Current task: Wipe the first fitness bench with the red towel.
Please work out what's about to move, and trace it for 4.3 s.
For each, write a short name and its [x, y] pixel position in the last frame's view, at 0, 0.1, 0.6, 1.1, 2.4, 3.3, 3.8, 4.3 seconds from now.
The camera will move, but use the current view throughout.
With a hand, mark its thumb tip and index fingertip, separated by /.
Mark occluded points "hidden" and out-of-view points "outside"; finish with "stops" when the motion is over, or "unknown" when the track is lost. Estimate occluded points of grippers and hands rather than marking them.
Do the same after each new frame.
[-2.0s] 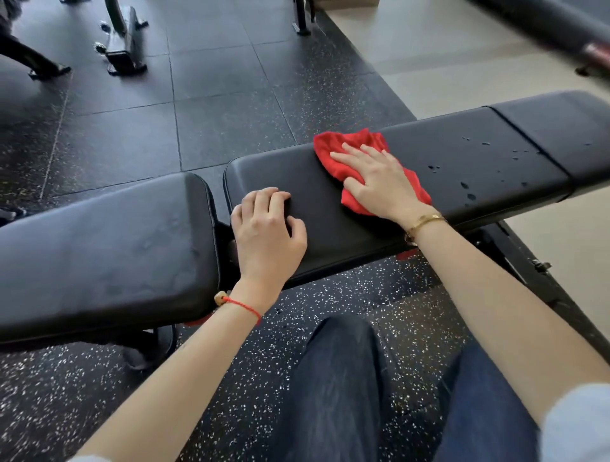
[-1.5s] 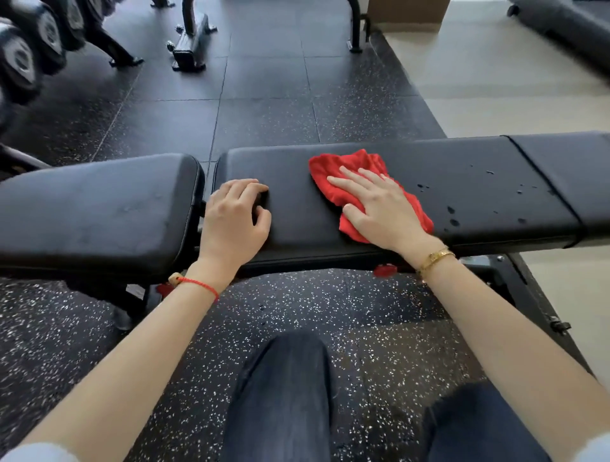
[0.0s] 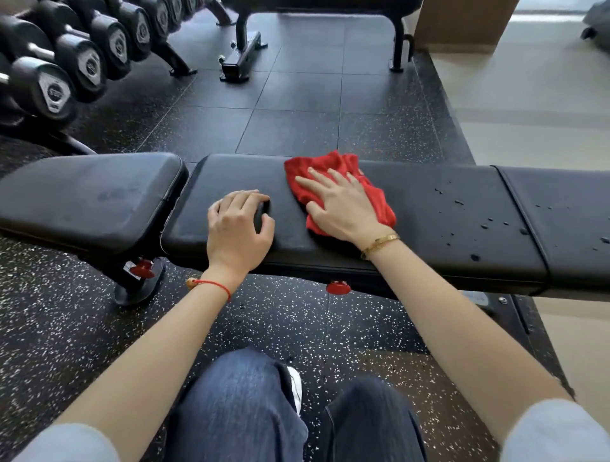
red towel: [338, 194] [338, 211] [350, 189] [375, 182] [358, 176] [357, 223] [390, 208] [462, 203]
left hand: [263, 216]/[264, 202] [264, 215]/[265, 201] [265, 216]/[265, 201] [268, 216]/[265, 201] [266, 215]/[264, 201] [265, 217]/[265, 203] [266, 217]/[266, 201] [323, 217]/[320, 202]
right hand: [308, 202]/[297, 178] [311, 224]/[296, 196] [318, 199]/[308, 172] [345, 186]/[338, 162] [328, 178]/[318, 158] [331, 235]/[312, 207] [359, 213]/[349, 188] [431, 201]/[427, 178]

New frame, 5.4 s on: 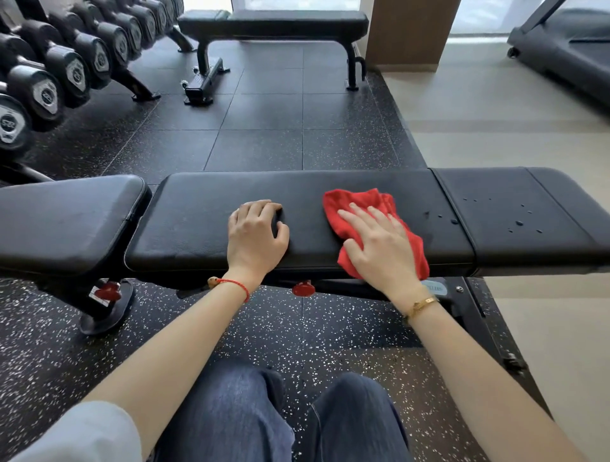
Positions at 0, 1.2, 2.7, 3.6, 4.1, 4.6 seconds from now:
red towel: [375, 233] [360, 233] [398, 233] [387, 220] [380, 222] [428, 214]
left hand: [278, 223]/[277, 210] [279, 223]/[277, 211] [279, 223]/[278, 212] [275, 221]/[278, 210] [275, 221]/[278, 209] [316, 209]/[314, 197]
right hand: [349, 240]/[343, 213] [334, 244]/[323, 216] [376, 243]/[361, 215] [362, 225]/[355, 201] [354, 231]/[344, 204] [398, 212]/[396, 191]

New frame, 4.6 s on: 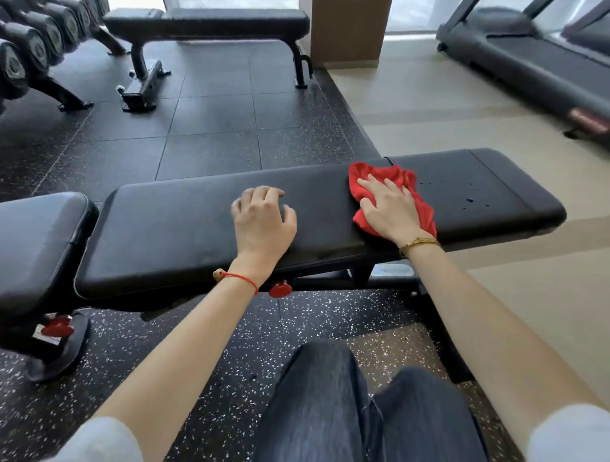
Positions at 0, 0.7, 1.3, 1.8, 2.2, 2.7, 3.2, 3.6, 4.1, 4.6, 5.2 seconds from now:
red towel: [391, 200] [443, 194] [470, 178] [480, 192] [457, 198] [439, 178] [465, 173] [474, 203] [486, 204] [488, 180] [483, 173]
left hand: [284, 206]/[280, 195] [383, 206]/[378, 196] [381, 207]/[380, 195] [383, 207]/[383, 195] [383, 208]/[383, 196] [383, 206]/[382, 195] [388, 211]/[382, 195] stops
right hand: [363, 201]/[358, 181] [422, 191]/[418, 173] [447, 179]/[438, 163] [462, 196]/[445, 177] [439, 208]/[421, 187] [418, 182]/[403, 166] [444, 175]/[432, 160] [461, 214]/[437, 196] [467, 212]/[448, 192] [464, 181]/[451, 165] [460, 171]/[449, 156]

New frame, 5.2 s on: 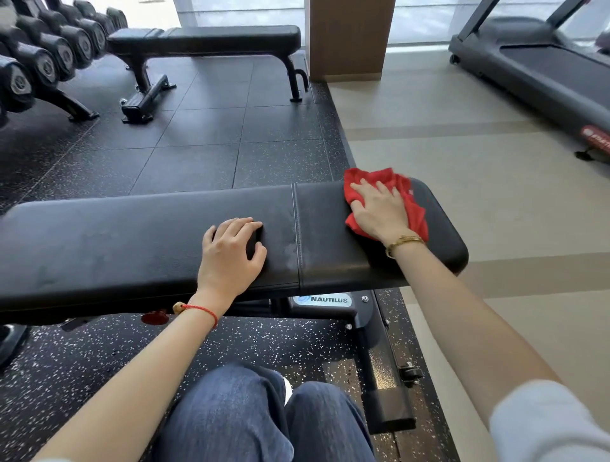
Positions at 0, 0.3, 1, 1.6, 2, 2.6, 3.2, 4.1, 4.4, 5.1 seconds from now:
red towel: [384, 205] [353, 239] [327, 245] [348, 239] [406, 205] [387, 219] [321, 247] [349, 206] [338, 241] [404, 239]
left hand: [257, 245]/[257, 227] [256, 243]/[257, 225] [253, 244]/[257, 226] [252, 244]/[256, 226] [252, 244]/[257, 228] [246, 244]/[250, 228] [216, 243]/[220, 230] [217, 243]/[220, 230] [216, 244]/[220, 229] [276, 241]/[277, 226]
right hand: [356, 201]/[352, 185] [330, 251]/[315, 228] [305, 260]/[287, 236] [323, 251]/[308, 226] [379, 201]/[375, 184] [361, 221]/[352, 200] [303, 261]/[284, 238] [324, 206]/[319, 189] [313, 251]/[300, 230] [384, 241]/[373, 218]

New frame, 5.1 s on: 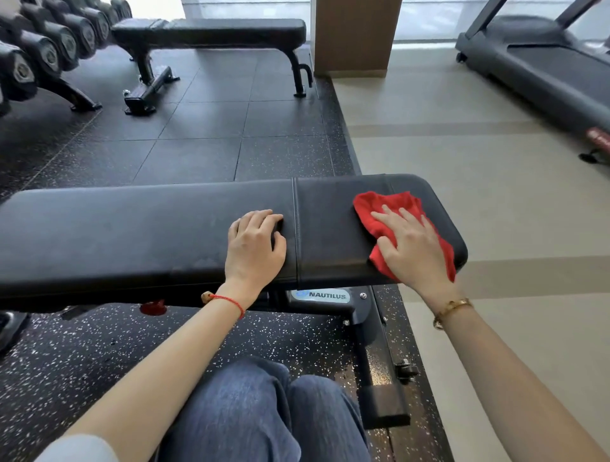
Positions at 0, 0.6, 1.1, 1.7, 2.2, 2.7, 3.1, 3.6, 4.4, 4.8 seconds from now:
red towel: [403, 235] [385, 222] [393, 204] [420, 216] [386, 239] [364, 220] [414, 224] [304, 248] [312, 240] [307, 211]
left hand: [275, 235]/[277, 220] [276, 235]/[277, 221] [276, 236]/[277, 220] [276, 236]/[277, 220] [275, 236]/[277, 220] [276, 235]/[278, 221] [272, 236]/[276, 220] [218, 239]/[217, 225] stops
right hand: [383, 238]/[373, 215] [359, 228]/[347, 207] [365, 199]/[361, 184] [395, 209]/[388, 195] [364, 248]/[351, 225] [336, 224]/[324, 204] [391, 221]/[383, 201] [282, 261]/[261, 240] [289, 251]/[273, 229] [279, 216]/[270, 201]

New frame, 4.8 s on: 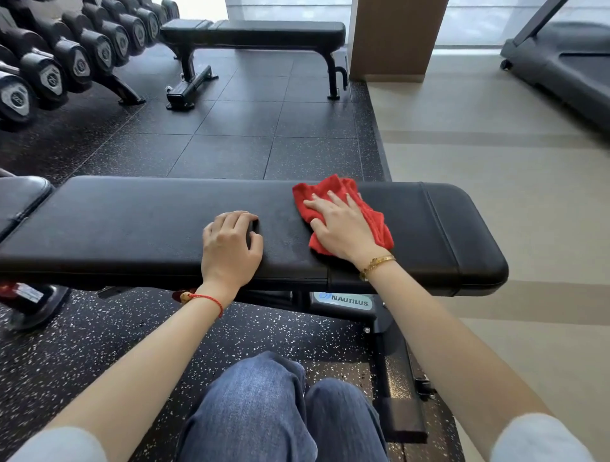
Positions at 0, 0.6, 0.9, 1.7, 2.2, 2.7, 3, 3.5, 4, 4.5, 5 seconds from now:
red towel: [341, 215] [392, 210] [396, 239] [447, 245] [433, 212] [456, 246] [429, 212] [448, 240] [341, 240] [377, 218] [324, 239]
left hand: [251, 235]/[254, 223] [262, 230]/[266, 219] [311, 234]/[313, 222] [313, 236]/[315, 221] [312, 237]/[314, 223] [313, 237]/[315, 221] [314, 236]/[315, 222] [289, 235]/[298, 220] [250, 240]/[248, 226] stops
right hand: [313, 218]/[304, 202] [364, 206]/[360, 188] [371, 244]/[359, 222] [423, 248]/[412, 224] [404, 204]/[397, 190] [433, 246]/[423, 224] [401, 204]/[394, 189] [425, 238]/[415, 217] [311, 245]/[300, 225] [351, 214]/[345, 196] [298, 245]/[285, 224]

